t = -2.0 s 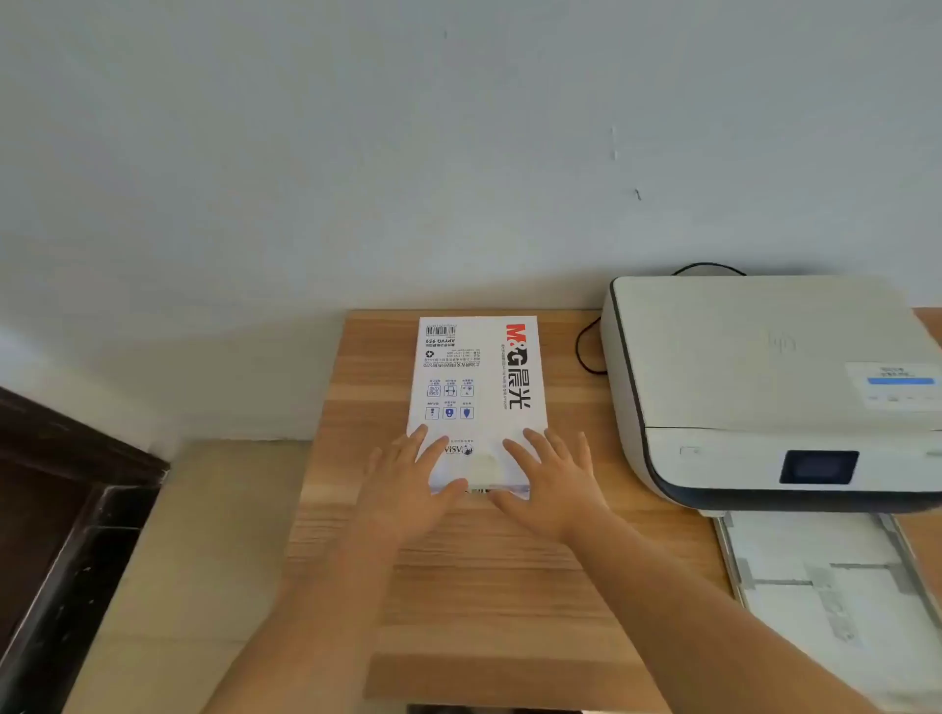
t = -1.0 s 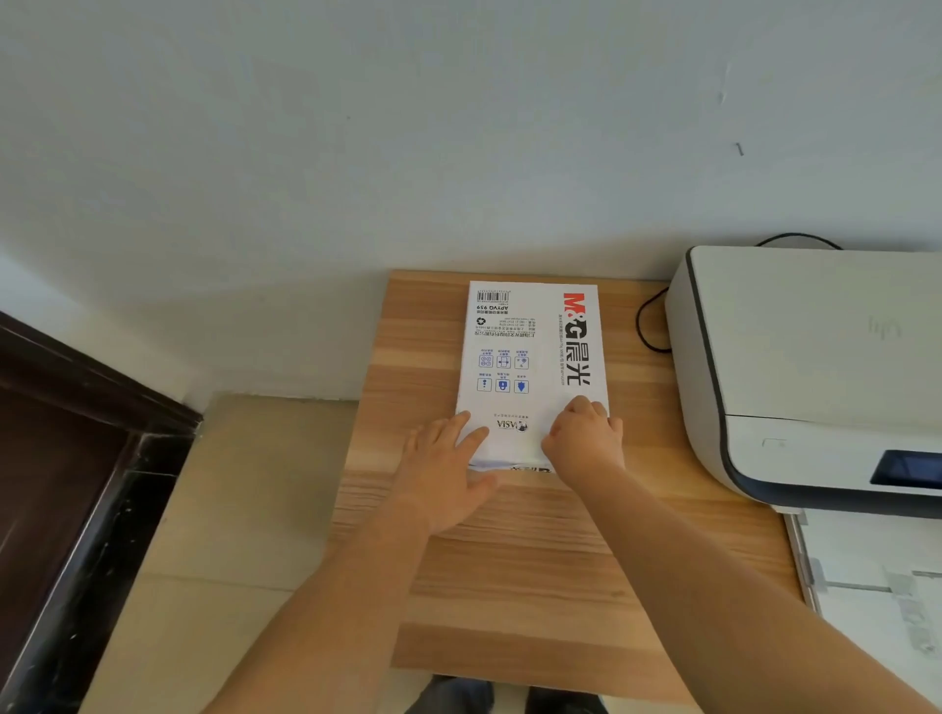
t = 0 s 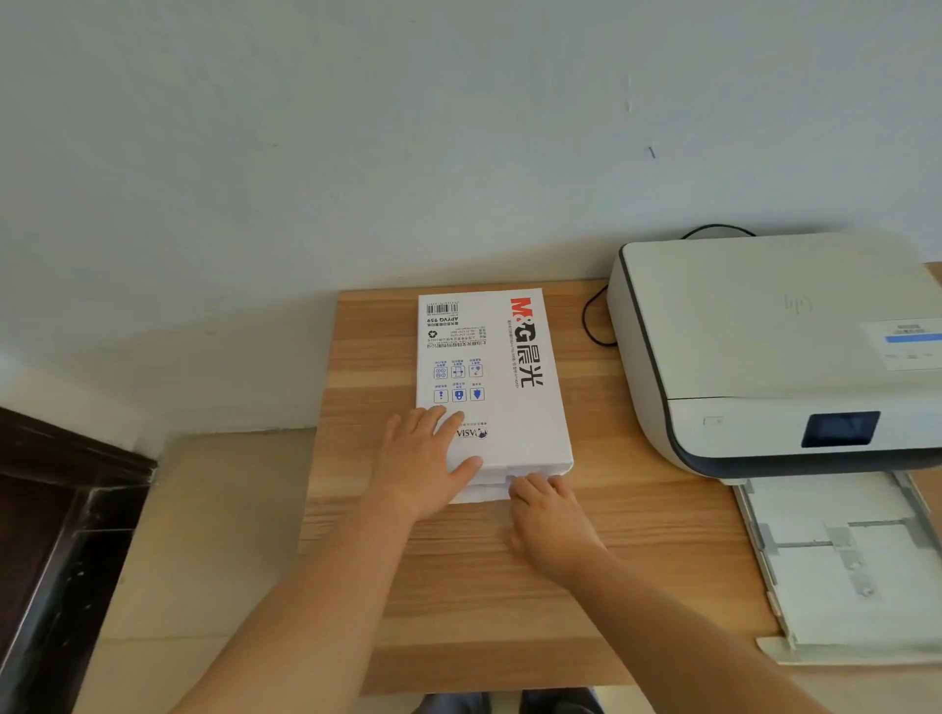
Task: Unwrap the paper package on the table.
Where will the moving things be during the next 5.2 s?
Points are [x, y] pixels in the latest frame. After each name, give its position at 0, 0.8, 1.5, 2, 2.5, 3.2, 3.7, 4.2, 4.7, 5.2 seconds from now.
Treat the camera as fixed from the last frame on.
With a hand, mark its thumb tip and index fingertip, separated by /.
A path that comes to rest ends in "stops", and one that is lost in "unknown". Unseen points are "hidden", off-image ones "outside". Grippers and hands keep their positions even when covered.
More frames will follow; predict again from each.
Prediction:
left hand: [478, 451]/[459, 406] [467, 455]/[445, 407] [470, 455]/[452, 406] [495, 466]/[479, 417] [515, 492]/[506, 426] [514, 491]/[507, 424] [515, 479]/[506, 448] [522, 435]/[507, 431] [491, 460]/[478, 413] [488, 492]/[468, 443]
right hand: [517, 541]/[524, 530] [532, 484]/[552, 438] [545, 489]/[569, 441] [577, 500]/[589, 453] [575, 496]/[593, 453] [575, 495]/[594, 452] [570, 496]/[591, 455] [521, 451]/[527, 445] [524, 432]/[525, 426] [523, 436]/[527, 430]

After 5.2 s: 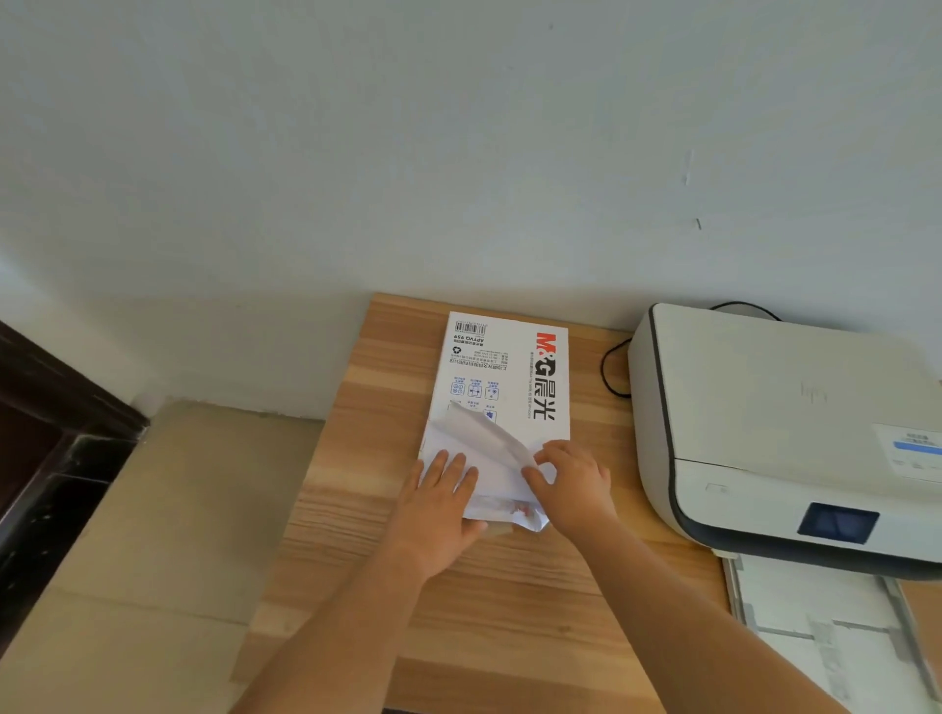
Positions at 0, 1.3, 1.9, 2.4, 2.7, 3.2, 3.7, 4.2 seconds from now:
stack of white paper sheets: [487, 483] [495, 481] [488, 486] [485, 505] [488, 509] [494, 547] [491, 548] [491, 570]
left hand: [485, 513]/[474, 461] [463, 483]/[477, 465] [442, 550]/[460, 526] [452, 568]/[456, 552] [440, 554]/[453, 544] [477, 559]/[458, 536] [439, 523]/[422, 498] [425, 568]/[422, 544]
right hand: [529, 465]/[533, 461] [529, 466]/[534, 459] [526, 490]/[531, 476] [524, 496]/[531, 486] [528, 509]/[535, 492] [562, 545]/[575, 532] [565, 544]/[570, 523] [545, 578]/[548, 554]

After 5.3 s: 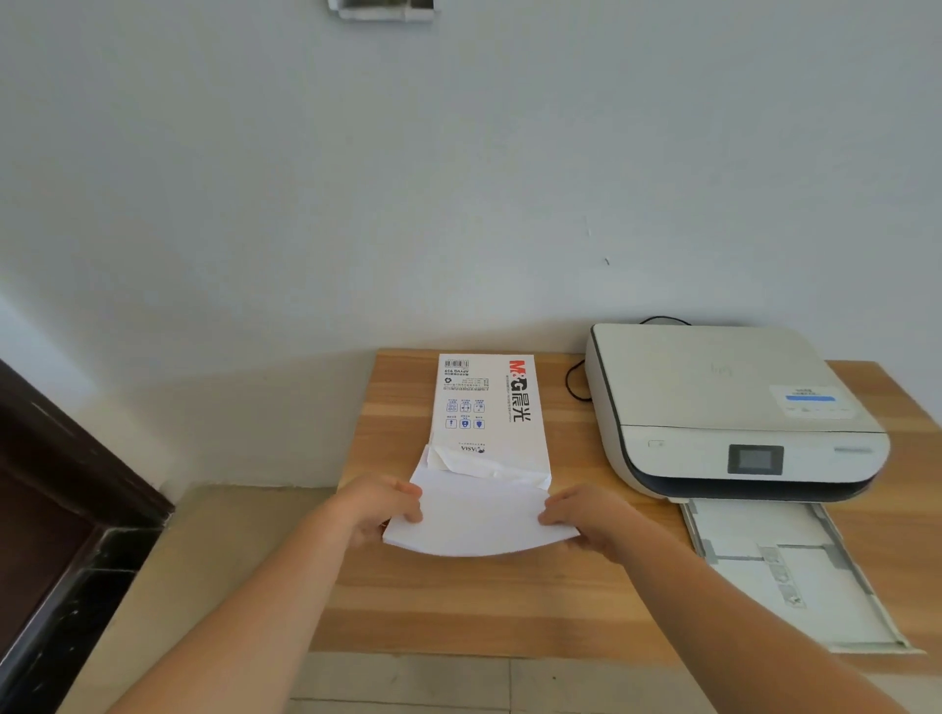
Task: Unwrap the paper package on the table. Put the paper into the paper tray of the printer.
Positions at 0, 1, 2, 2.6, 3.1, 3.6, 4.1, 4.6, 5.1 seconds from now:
stack of white paper sheets: [480, 515] [497, 407] [626, 441] [766, 457] [821, 435] [851, 450] [860, 483] [855, 512] [867, 592]
left hand: [420, 520]/[424, 499] [424, 449]/[421, 406] [551, 480]/[545, 438] [702, 495]/[694, 453] [755, 467]/[741, 424] [799, 488]/[774, 448] [820, 516]/[793, 479] [809, 529]/[781, 496] [824, 615]/[794, 578]
right hand: [544, 522]/[544, 513] [578, 462]/[584, 408] [707, 494]/[704, 438] [851, 509]/[838, 452] [914, 489]/[900, 435] outside/[926, 441] outside/[915, 470] [939, 544]/[913, 499] outside/[931, 584]

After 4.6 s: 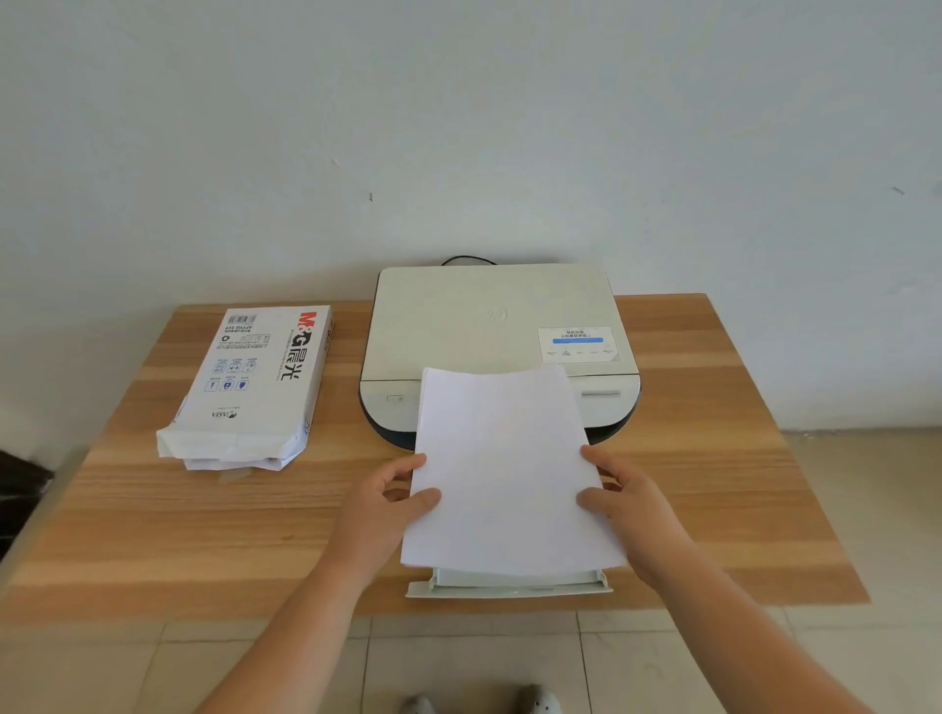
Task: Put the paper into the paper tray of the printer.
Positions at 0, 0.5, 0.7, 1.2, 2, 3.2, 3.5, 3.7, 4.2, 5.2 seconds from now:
stack of white paper sheets: [503, 470] [515, 548] [519, 560] [522, 589] [520, 560] [514, 517] stops
left hand: [439, 492]/[427, 458] [452, 575]/[442, 539] [457, 595]/[447, 558] [454, 629]/[450, 599] [448, 593]/[450, 571] [447, 526]/[446, 503] [444, 522]/[446, 499] [443, 516]/[445, 495] [450, 510]/[446, 485] [472, 571]/[487, 515]
right hand: [581, 498]/[580, 452] [593, 587]/[590, 534] [599, 606]/[592, 553] [608, 624]/[595, 588] [597, 593]/[588, 566] [579, 507]/[576, 488] [576, 500]/[573, 478] [574, 497]/[573, 476] [573, 494]/[571, 473] [542, 557]/[529, 507]

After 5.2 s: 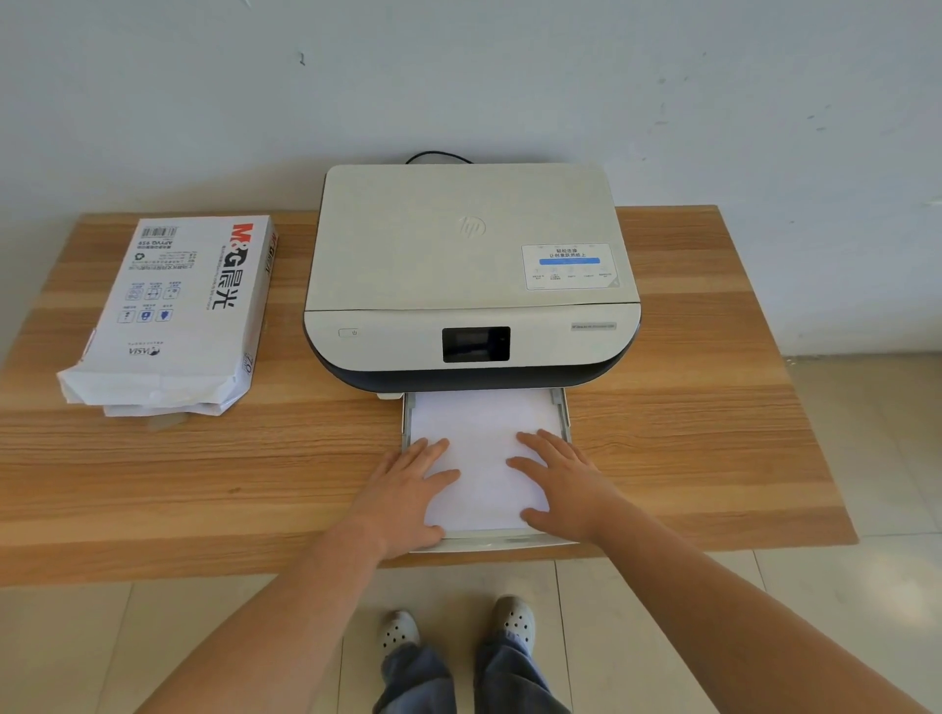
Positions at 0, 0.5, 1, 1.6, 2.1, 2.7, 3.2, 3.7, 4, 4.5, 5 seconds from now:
left hand: [442, 524]/[460, 463] [443, 529]/[460, 467] [445, 529]/[468, 469] [447, 530]/[471, 468] [446, 529]/[472, 468] [445, 528]/[472, 467] [446, 528]/[472, 467] [444, 528]/[471, 465] [449, 523]/[468, 457] [435, 440]/[411, 407] [413, 442]/[398, 455]
right hand: [521, 507]/[508, 453] [522, 522]/[508, 458] [526, 526]/[506, 458] [525, 526]/[500, 458] [526, 526]/[500, 459] [525, 525]/[498, 457] [527, 525]/[501, 455] [528, 525]/[501, 456] [519, 509]/[503, 447] [537, 444]/[549, 396] [569, 447]/[576, 463]

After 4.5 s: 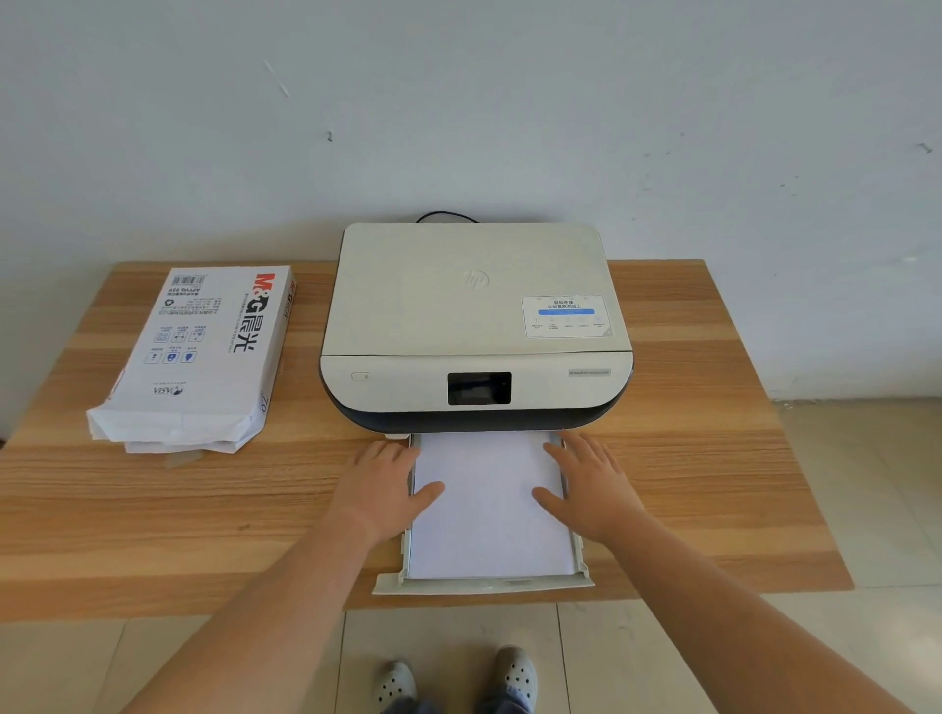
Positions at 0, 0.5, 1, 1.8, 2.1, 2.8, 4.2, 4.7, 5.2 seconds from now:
left hand: [440, 479]/[417, 447] [419, 481]/[404, 494] [412, 478]/[408, 491] [418, 473]/[411, 484] [418, 473]/[413, 481] [410, 481]/[408, 483] [472, 555]/[446, 505] [476, 598]/[455, 525] [464, 583]/[436, 508]
right hand: [536, 484]/[548, 438] [568, 488]/[574, 504] [570, 477]/[572, 493] [568, 479]/[567, 491] [569, 477]/[567, 487] [576, 486]/[572, 487] [524, 571]/[522, 506] [513, 593]/[516, 518] [515, 595]/[529, 522]

